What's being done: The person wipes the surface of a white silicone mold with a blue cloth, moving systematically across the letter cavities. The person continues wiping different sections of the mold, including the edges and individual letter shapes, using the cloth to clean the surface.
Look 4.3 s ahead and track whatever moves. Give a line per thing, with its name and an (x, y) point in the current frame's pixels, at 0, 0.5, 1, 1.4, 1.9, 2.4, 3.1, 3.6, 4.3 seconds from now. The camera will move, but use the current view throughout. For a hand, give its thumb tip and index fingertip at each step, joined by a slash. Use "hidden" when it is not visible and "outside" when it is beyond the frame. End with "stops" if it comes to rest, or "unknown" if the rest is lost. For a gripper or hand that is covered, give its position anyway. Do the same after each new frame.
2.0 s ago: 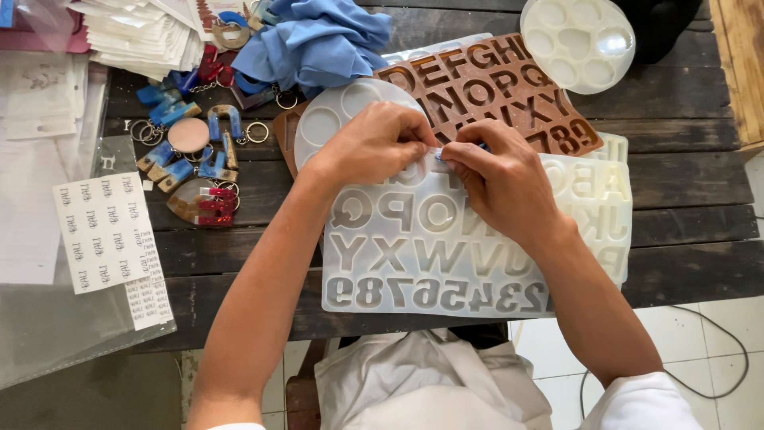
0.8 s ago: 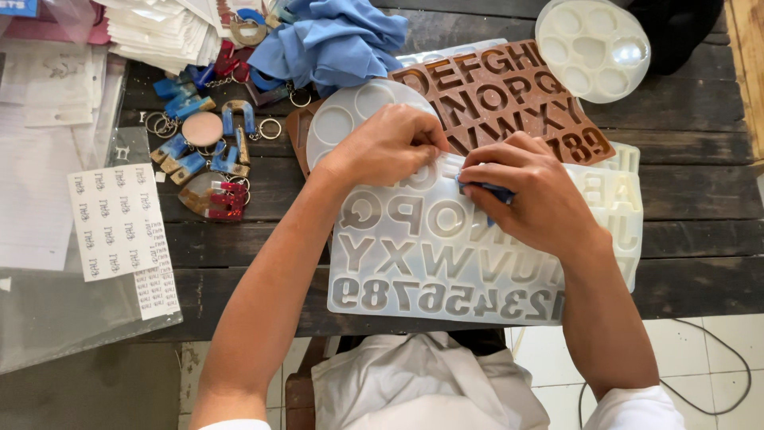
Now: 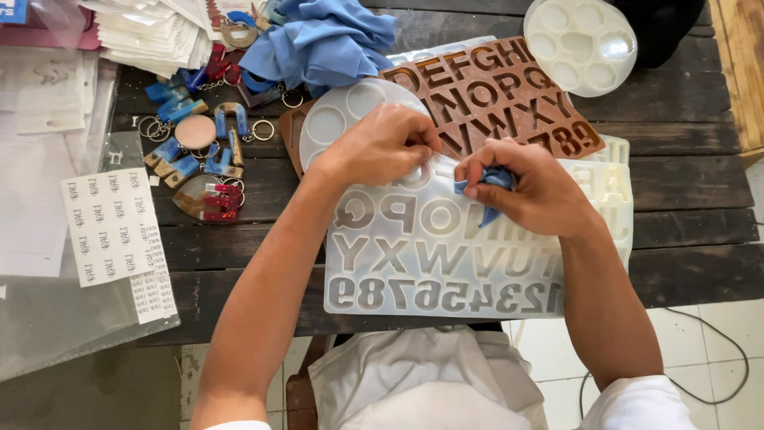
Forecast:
small blue cloth: (493, 183) (469, 187) (458, 217) (463, 207) (463, 193) (469, 164) (467, 178) (474, 187) (530, 162)
right hand: (463, 194)/(470, 187) (438, 180)/(430, 171) (445, 185)/(443, 184) (459, 175)/(464, 178) (461, 166)/(472, 164) (466, 138)/(476, 135) (448, 165)/(454, 164) (451, 188)/(458, 182) (481, 165)/(508, 163)

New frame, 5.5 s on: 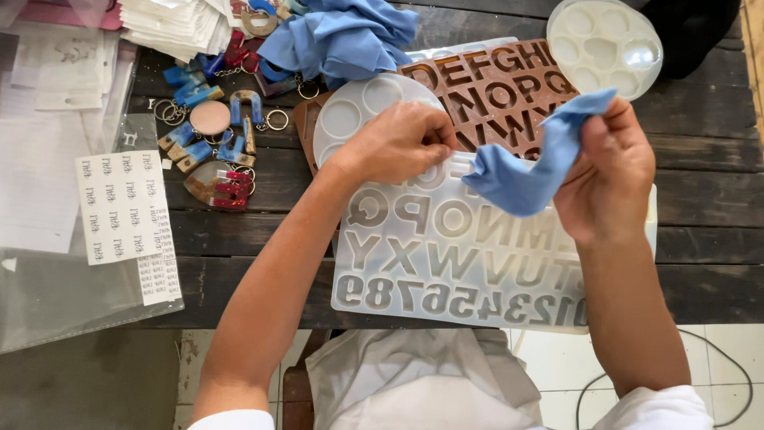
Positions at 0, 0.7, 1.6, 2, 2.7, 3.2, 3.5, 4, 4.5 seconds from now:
small blue cloth: (543, 161) (521, 111) (504, 128) (504, 129) (496, 138) (541, 122) (512, 131) (512, 128) (508, 135)
left hand: (435, 149)/(450, 156) (434, 151)/(448, 157) (455, 160)/(446, 160) (454, 157)/(444, 159) (452, 159)/(445, 161) (443, 153)/(444, 160) (453, 153)/(448, 158) stops
right hand: (594, 123)/(595, 107) (514, 155)/(523, 122) (465, 181)/(462, 158) (469, 179)/(463, 177) (529, 133)/(542, 124) (521, 140)/(536, 143) (469, 172)/(464, 164) (473, 172)/(468, 165) (481, 188)/(471, 185)

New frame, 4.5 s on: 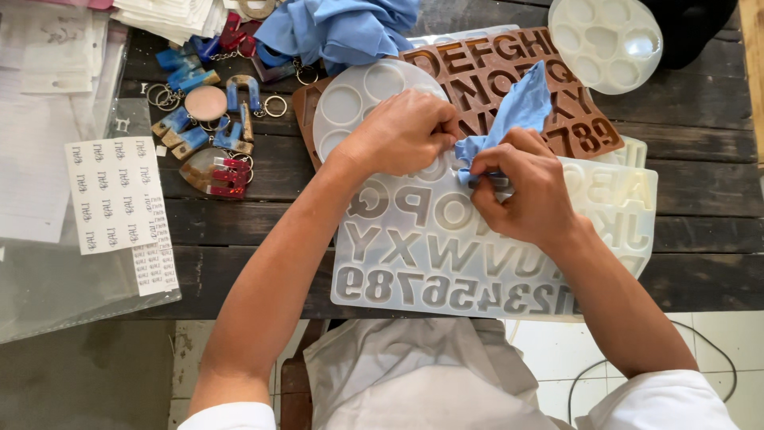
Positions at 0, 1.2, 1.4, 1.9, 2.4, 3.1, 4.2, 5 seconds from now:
small blue cloth: (513, 119) (595, 91) (577, 112) (529, 166) (550, 160) (590, 119) (504, 150) (512, 156)
left hand: (456, 143)/(446, 147) (440, 137)/(449, 147) (441, 138)/(449, 149) (440, 142)/(444, 148) (441, 138)/(448, 146) (429, 140)/(417, 148) (403, 154)/(411, 149) (404, 144)/(412, 144)
right hand: (485, 175)/(475, 171) (679, 72)/(700, 74) (567, 115)/(586, 128) (455, 174)/(461, 159) (476, 186)/(475, 184) (636, 98)/(636, 97) (425, 172)/(416, 146) (450, 170)/(442, 160)

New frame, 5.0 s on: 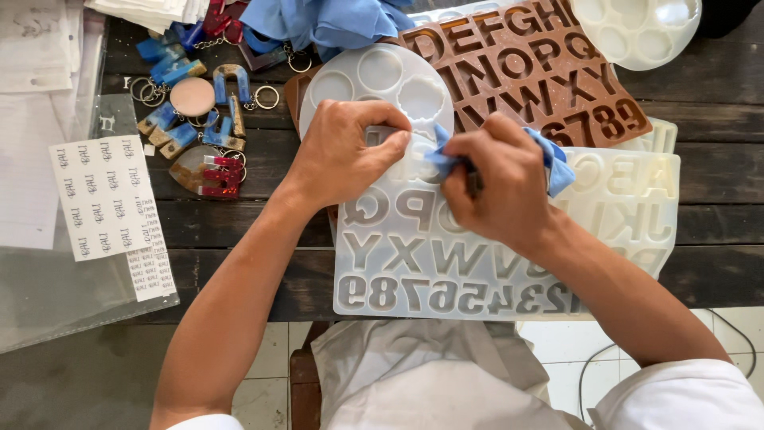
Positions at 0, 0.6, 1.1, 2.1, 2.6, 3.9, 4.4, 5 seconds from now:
small blue cloth: (525, 148) (512, 156) (500, 155) (474, 143) (504, 150) (476, 160) (480, 158) (496, 151)
right hand: (456, 164)/(447, 154) (445, 180)/(421, 166) (438, 169)/(421, 142) (437, 148)/(439, 128) (438, 177)/(419, 145) (421, 188)/(413, 188) (430, 186)/(409, 181) (459, 153)/(443, 141)

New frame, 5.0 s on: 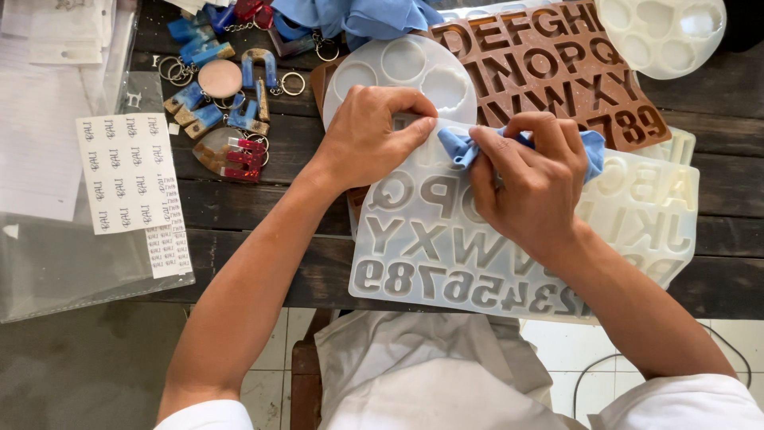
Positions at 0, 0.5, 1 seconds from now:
small blue cloth: (523, 146) (504, 137) (509, 137)
right hand: (486, 146)/(471, 134) (452, 168)/(457, 112) (435, 183)/(448, 120)

